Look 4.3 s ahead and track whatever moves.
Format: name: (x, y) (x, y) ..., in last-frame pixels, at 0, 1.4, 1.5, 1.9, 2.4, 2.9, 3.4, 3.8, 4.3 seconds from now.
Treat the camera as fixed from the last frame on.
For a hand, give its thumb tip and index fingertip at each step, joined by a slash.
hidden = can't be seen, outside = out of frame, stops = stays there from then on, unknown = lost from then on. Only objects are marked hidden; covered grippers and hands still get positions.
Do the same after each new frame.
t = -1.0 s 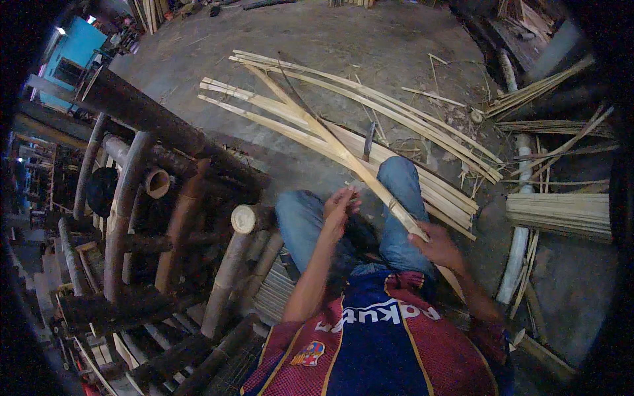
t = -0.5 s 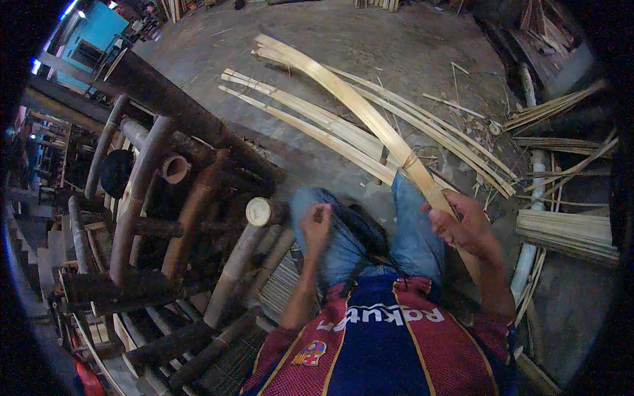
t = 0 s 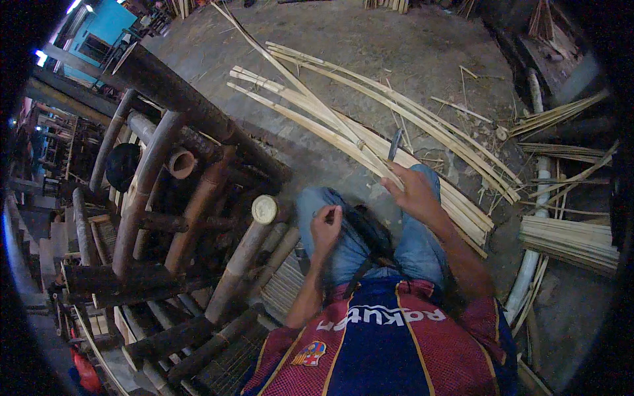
bunch of long split bamboo strips: (359, 147) (365, 188) (363, 187) (357, 205) (362, 206) (349, 197) (338, 191) (335, 178) (341, 148)
dark-bladed knife: (394, 145) (394, 145) (394, 145) (394, 145) (394, 145) (394, 145) (397, 155) (400, 149) (429, 122)
left hand: (339, 209)/(336, 209) (337, 209)/(335, 209) (337, 209)/(336, 209) (339, 206)/(338, 209) (366, 208)/(362, 213) (363, 206)/(364, 208) (368, 211)/(371, 215) (375, 203)/(381, 206) (390, 169)/(397, 175)
right hand: (386, 185)/(387, 166) (383, 213)/(379, 196) (384, 216)/(379, 198) (376, 230)/(371, 213) (381, 236)/(389, 218) (387, 179)/(391, 180) (388, 168)/(395, 177) (391, 165)/(396, 170) (424, 136)/(430, 140)

